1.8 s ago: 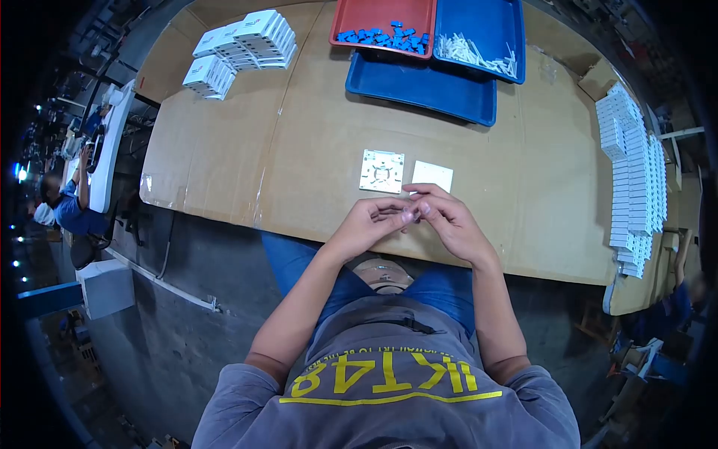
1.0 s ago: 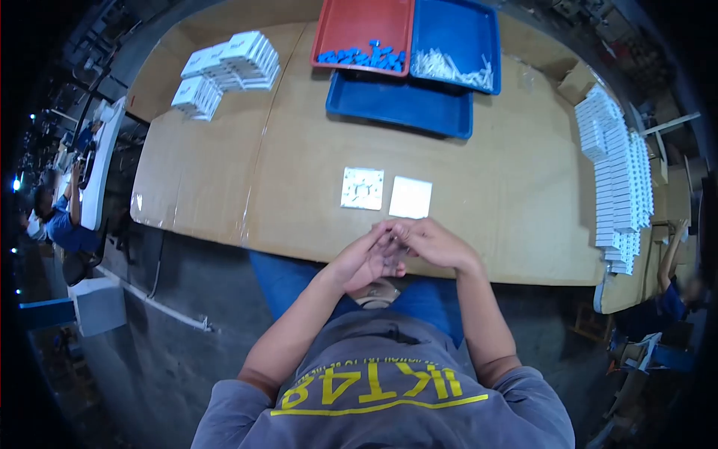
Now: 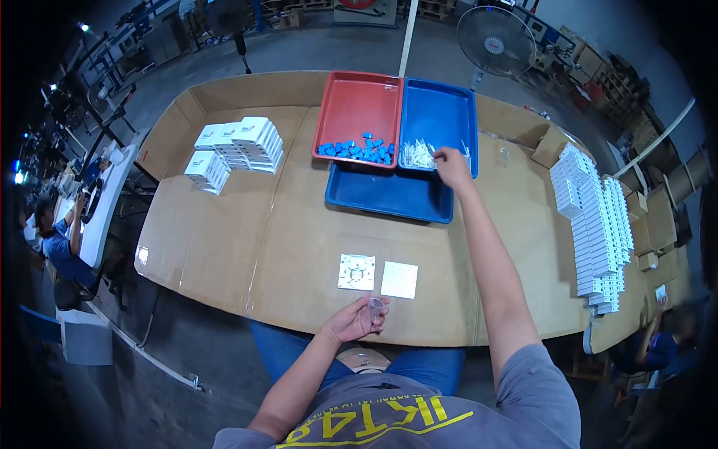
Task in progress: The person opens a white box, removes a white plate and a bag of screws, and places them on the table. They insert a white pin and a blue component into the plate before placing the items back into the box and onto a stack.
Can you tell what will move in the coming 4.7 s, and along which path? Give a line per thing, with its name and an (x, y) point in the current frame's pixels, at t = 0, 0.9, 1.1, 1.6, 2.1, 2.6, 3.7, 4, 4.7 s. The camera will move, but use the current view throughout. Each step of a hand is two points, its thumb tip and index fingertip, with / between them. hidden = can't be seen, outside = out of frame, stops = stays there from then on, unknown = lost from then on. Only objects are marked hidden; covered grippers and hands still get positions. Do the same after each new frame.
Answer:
small white pin: hidden hidden (436, 155) (442, 161) (382, 295) (375, 298) hidden hidden hidden
small white pin: hidden hidden hidden hidden hidden hidden hidden (431, 150) (401, 274)
right hand: (439, 157)/(434, 155) (444, 161)/(444, 160) (442, 161)/(443, 160) (452, 162)/(448, 160) (389, 297)/(388, 292) (379, 292)/(375, 297) (427, 150)/(430, 146) (432, 148)/(434, 145) (409, 274)/(407, 270)

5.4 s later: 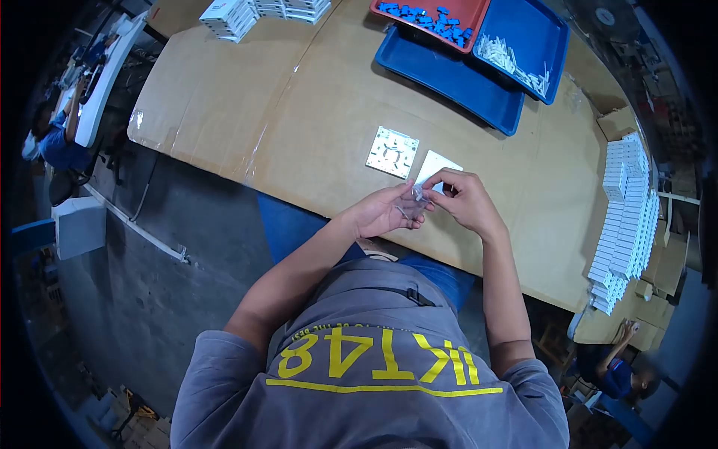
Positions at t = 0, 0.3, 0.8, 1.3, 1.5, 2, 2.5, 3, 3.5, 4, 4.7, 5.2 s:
small white pin: (420, 193) (412, 209) hidden hidden hidden hidden hidden hidden hidden hidden hidden hidden
small white pin: hidden hidden hidden hidden hidden (521, 74) (544, 63) (547, 63) (594, 71) (554, 104) (441, 194) (413, 205)
right hand: (429, 196)/(428, 191) (421, 201)/(414, 197) (410, 193)/(405, 199) (437, 175)/(428, 176) (510, 109)/(505, 106) (520, 76)/(527, 82) (547, 59)/(541, 64) (549, 61)/(544, 63) (604, 79)/(598, 64) (561, 112)/(556, 103) (440, 185)/(441, 180) (420, 203)/(415, 200)

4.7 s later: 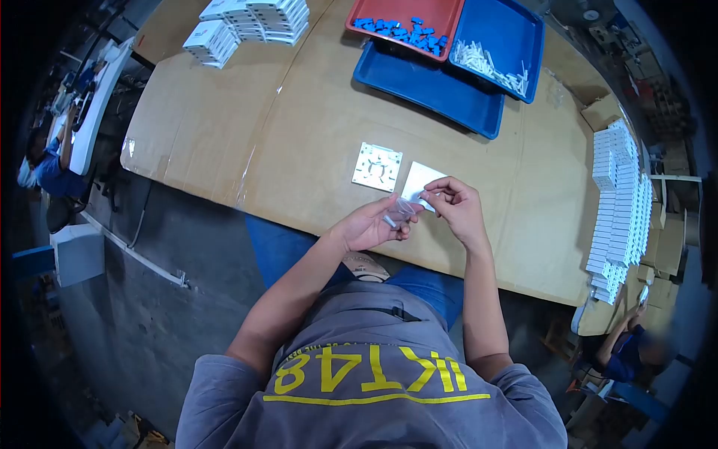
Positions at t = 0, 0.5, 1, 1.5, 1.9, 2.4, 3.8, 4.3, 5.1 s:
small white pin: (426, 204) (400, 218) hidden hidden hidden hidden hidden hidden hidden
small white pin: hidden hidden hidden hidden hidden (513, 77) (445, 167) (420, 190) hidden
right hand: (425, 196)/(425, 190) (406, 215)/(401, 212) (396, 209)/(392, 212) (422, 184)/(415, 187) (523, 85)/(521, 79) (515, 80)/(514, 77) (449, 165)/(450, 161) (426, 189)/(426, 183) (401, 205)/(396, 209)

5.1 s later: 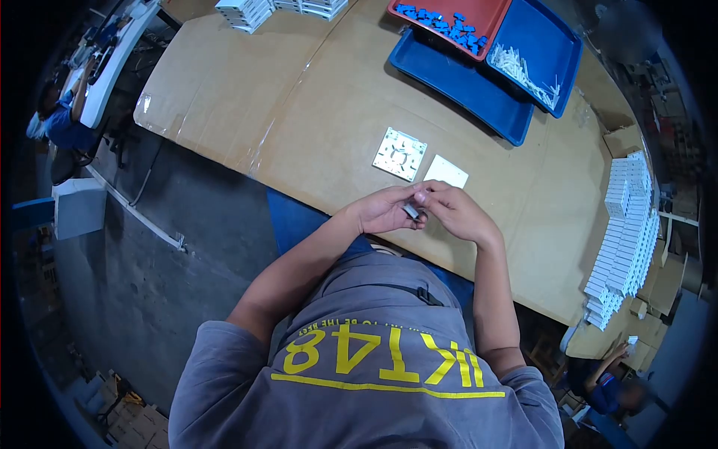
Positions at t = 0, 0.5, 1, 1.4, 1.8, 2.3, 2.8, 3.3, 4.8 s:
small clear plastic bag of screws: (413, 208) (409, 208) (418, 202) (420, 203) (419, 204) (430, 220) (424, 200) (420, 205) (400, 235)
small white pin: hidden hidden hidden hidden (534, 80) (596, 112) (448, 198) (457, 193) hidden
left hand: (414, 183)/(432, 194) (413, 183)/(430, 196) (415, 180)/(440, 198) (416, 181)/(441, 200) (417, 181)/(442, 201) (425, 205)/(448, 215) (417, 179)/(443, 188) (410, 186)/(434, 195) (396, 237)/(405, 230)
right hand: (421, 196)/(414, 199) (416, 197)/(409, 200) (530, 106)/(528, 104) (533, 80)/(534, 79) (537, 80)/(538, 80) (606, 119)/(599, 107) (467, 206)/(461, 203) (473, 199)/(473, 190) (412, 238)/(422, 221)

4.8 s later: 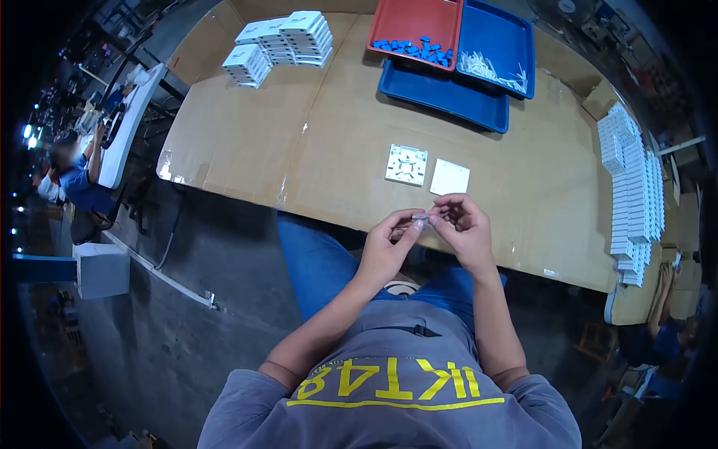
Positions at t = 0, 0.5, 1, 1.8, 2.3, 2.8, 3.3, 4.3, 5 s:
small clear plastic bag of screws: (421, 220) (423, 212) (427, 196) (427, 193) (429, 209) (431, 205) (431, 204) (443, 198) (438, 200)
left hand: (417, 221)/(424, 217) (413, 204)/(414, 198) (417, 192)/(417, 188) (419, 187)/(419, 182) (425, 204)/(425, 197) (429, 200)/(427, 195) (419, 195)/(422, 202) (422, 187)/(423, 185) (428, 200)/(427, 193)
right hand: (431, 219)/(436, 202) (432, 209)/(434, 203) (437, 190)/(438, 186) (435, 186)/(435, 181) (434, 203)/(434, 199) (437, 201)/(435, 197) (444, 198)/(443, 197) (459, 200)/(456, 177) (437, 201)/(435, 189)

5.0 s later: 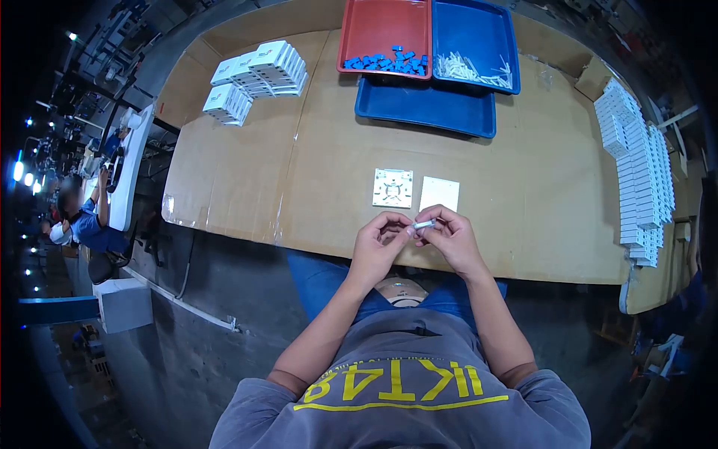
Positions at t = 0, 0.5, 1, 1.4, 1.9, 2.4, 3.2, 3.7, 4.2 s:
small clear plastic bag of screws: (421, 228) (418, 224) (415, 220) (405, 222) (407, 235) (411, 221) (409, 226) (404, 228) (400, 222)
left hand: (410, 230)/(409, 222) (407, 232)/(402, 211) (405, 228)/(402, 212) (396, 223)/(390, 208) (406, 227)/(409, 216) (408, 236)/(406, 212) (397, 228)/(397, 213) (401, 232)/(404, 215) (391, 226)/(392, 221)

